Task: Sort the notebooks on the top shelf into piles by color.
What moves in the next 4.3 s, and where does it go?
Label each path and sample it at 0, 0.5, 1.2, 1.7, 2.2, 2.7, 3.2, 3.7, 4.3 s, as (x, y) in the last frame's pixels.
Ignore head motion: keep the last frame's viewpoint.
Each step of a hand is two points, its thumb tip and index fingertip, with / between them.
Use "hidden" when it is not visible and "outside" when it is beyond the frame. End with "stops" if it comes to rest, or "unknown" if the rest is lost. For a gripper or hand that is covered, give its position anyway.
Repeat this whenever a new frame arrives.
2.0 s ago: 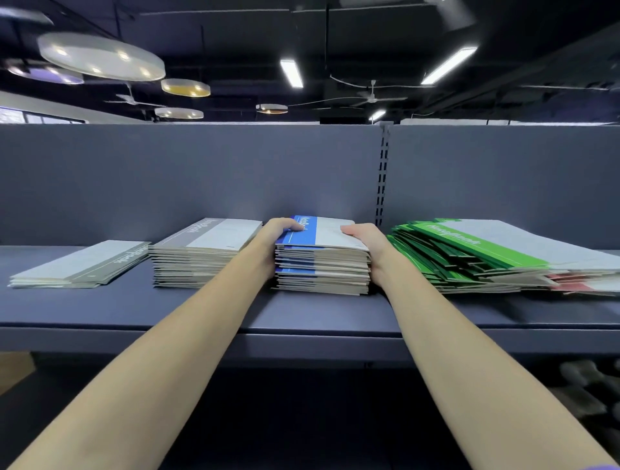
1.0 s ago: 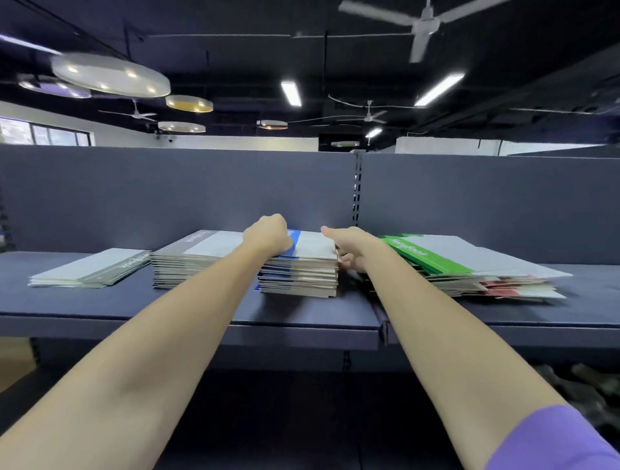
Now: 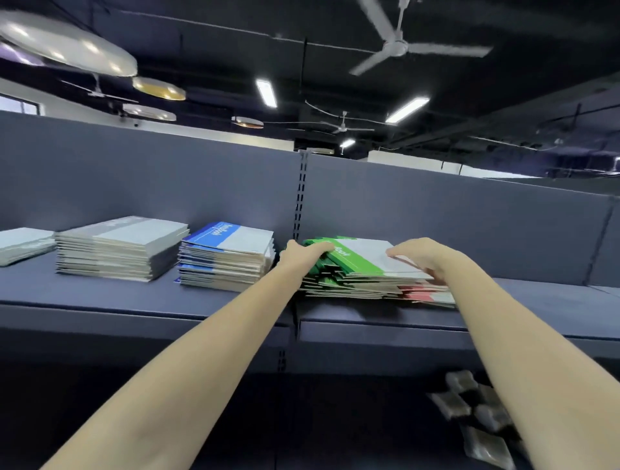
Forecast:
stack of red and white notebooks: (426, 293) (426, 293) (426, 293) (447, 277) (456, 279) (463, 278) (466, 281) stops
left hand: (340, 241)/(299, 244) (335, 241)/(328, 250) (323, 246)/(318, 251) (327, 241)/(315, 250) (328, 241)/(314, 253) (329, 240)/(309, 249) (327, 240)/(313, 254) (323, 245)/(321, 256) (320, 243)/(323, 249)
right hand: (389, 255)/(398, 257) (367, 254)/(373, 256) (400, 278)/(375, 270) (384, 299)/(378, 275) (389, 296)/(385, 275) (378, 301)/(376, 279) (389, 297)/(384, 272) (404, 267)/(389, 265) (363, 246)/(360, 248)

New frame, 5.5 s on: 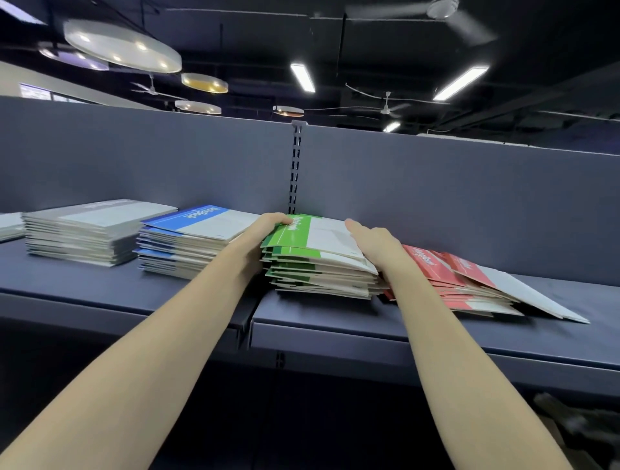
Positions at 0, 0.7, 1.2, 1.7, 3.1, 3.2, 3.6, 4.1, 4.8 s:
left hand: (291, 223)/(292, 233) (294, 225)/(296, 235) (285, 221)/(289, 229) (294, 206)/(291, 219) (361, 243)/(344, 239) (360, 241)/(343, 243) (280, 220)/(285, 230) (273, 222)/(281, 233) (312, 279)/(280, 238)
right hand: (351, 219)/(366, 234) (347, 234)/(340, 244) (339, 233)/(330, 240) (346, 236)/(343, 241) (396, 224)/(359, 237) (394, 223)/(359, 241) (365, 216)/(352, 233) (348, 214)/(344, 230) (316, 244)/(323, 235)

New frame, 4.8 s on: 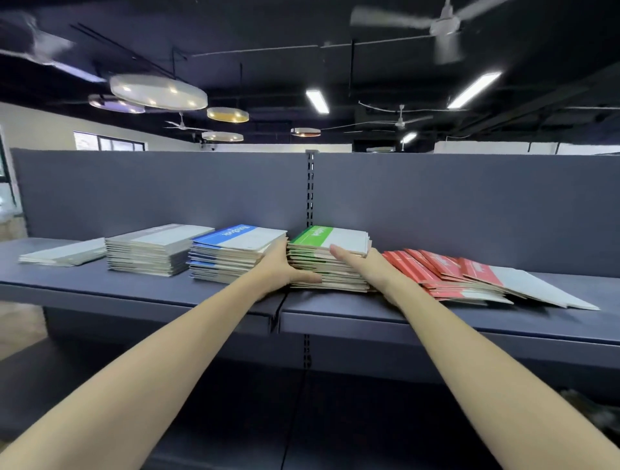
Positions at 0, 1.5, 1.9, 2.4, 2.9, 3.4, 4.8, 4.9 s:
stack of green and white notebooks: (328, 257) (332, 257) (336, 258) (332, 257) (337, 257) stops
left hand: (327, 278)/(300, 248) (318, 281)/(306, 261) (314, 274)/(305, 264) (316, 257)/(300, 263) (314, 252)/(302, 252) (307, 247)/(301, 238) (322, 251)/(321, 237) (323, 251)/(316, 233)
right hand: (328, 250)/(336, 244) (336, 277)/(352, 268) (341, 277)/(358, 273) (337, 265)/(358, 279) (343, 258)/(369, 257) (357, 247)/(375, 245) (358, 253)/(369, 241) (358, 253)/(375, 246)

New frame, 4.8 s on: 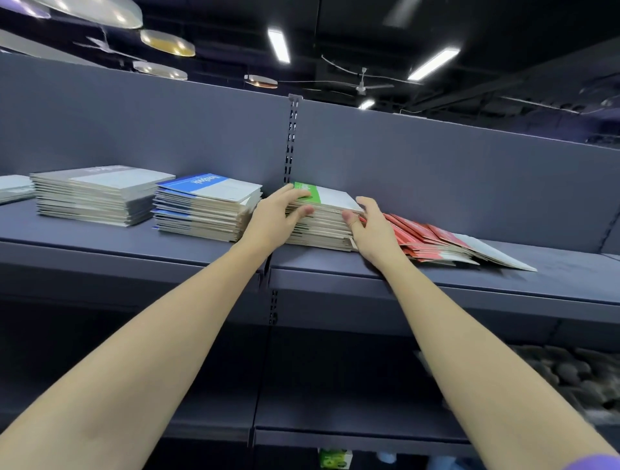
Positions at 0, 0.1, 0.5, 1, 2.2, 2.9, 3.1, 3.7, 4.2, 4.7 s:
left hand: (310, 207)/(308, 193) (311, 207)/(303, 188) (316, 222)/(289, 207) (319, 234)/(294, 223) (303, 239)/(285, 220) (422, 233)/(407, 233) (408, 235)/(392, 234) (412, 239)/(412, 241) (424, 228)/(405, 222) (405, 229)/(393, 229)
right hand: (347, 211)/(356, 200) (346, 211)/(360, 206) (333, 227)/(347, 224) (331, 239)/(343, 227) (353, 241)/(361, 229) (465, 240)/(469, 244) (485, 236)/(476, 250) (457, 233)/(447, 236) (461, 235)/(457, 237) (461, 230)/(458, 241)

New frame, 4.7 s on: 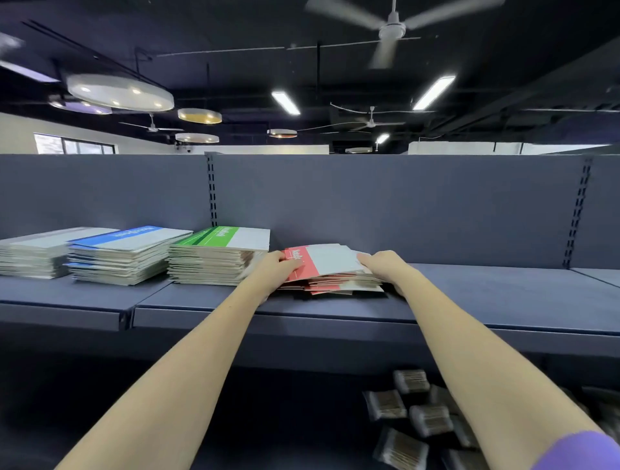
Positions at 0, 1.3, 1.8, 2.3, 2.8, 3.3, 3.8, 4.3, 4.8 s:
left hand: (300, 262)/(295, 262) (312, 253)/(311, 258) (302, 254)/(305, 258) (291, 237)/(294, 254) (327, 286)/(306, 262) (321, 279)/(299, 264) (302, 286)/(298, 260) (304, 283)/(290, 258) (291, 289)/(289, 263)
right hand: (362, 257)/(369, 268) (340, 238)/(343, 243) (356, 257)/(358, 257) (353, 246)/(359, 259) (359, 266)/(367, 271) (339, 286)/(351, 255) (342, 285)/(357, 268) (347, 278)/(360, 276) (345, 269)/(361, 278)

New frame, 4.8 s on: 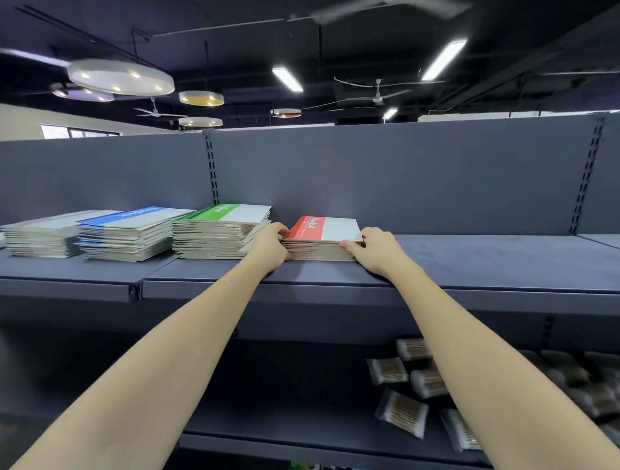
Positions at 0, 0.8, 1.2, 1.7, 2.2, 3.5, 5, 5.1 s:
left hand: (292, 260)/(289, 236) (306, 254)/(292, 238) (296, 257)/(287, 243) (294, 247)/(285, 240) (298, 242)/(287, 235) (288, 217)/(295, 233) (297, 234)/(301, 235) (294, 234)/(299, 235)
right hand: (344, 239)/(360, 248) (339, 242)/(354, 249) (341, 251)/(358, 253) (344, 241)/(362, 249) (339, 250)/(357, 252) (348, 219)/(341, 232) (339, 234)/(346, 242) (348, 237)/(350, 244)

